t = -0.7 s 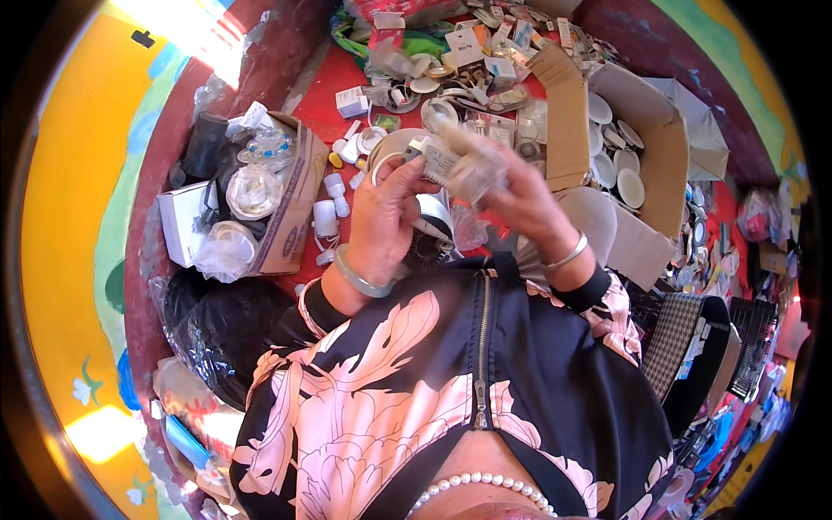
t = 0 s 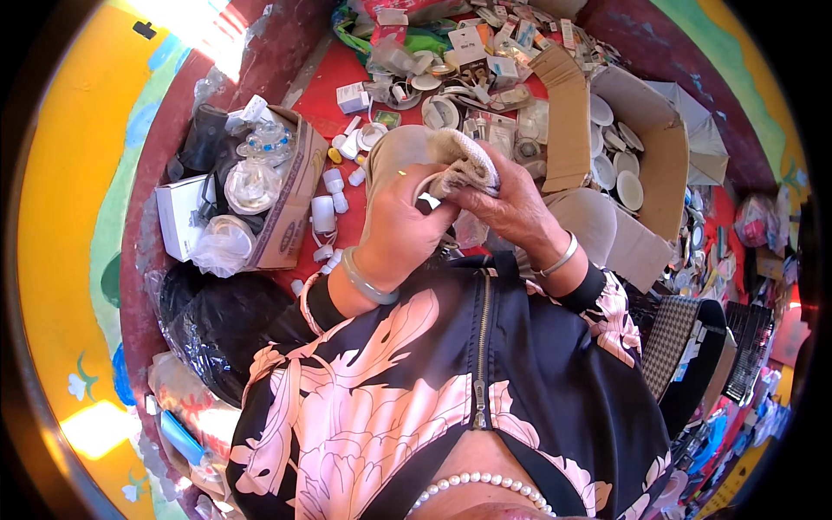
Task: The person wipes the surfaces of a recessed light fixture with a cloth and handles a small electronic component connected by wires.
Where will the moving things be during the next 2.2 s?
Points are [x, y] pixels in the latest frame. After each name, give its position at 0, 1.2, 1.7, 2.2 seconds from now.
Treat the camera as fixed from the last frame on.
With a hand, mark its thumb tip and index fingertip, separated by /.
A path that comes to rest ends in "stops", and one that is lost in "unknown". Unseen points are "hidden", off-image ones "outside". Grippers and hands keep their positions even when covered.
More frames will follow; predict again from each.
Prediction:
small LED driver with white wires: [430, 190] [460, 181] [440, 176] [444, 187]
left hand: [457, 198]/[448, 168] [469, 214]/[458, 155] [455, 198]/[437, 146] [452, 209]/[444, 151]
right hand: [451, 184]/[449, 150] [501, 131]/[464, 136] [479, 184]/[468, 155] [451, 182]/[463, 146]

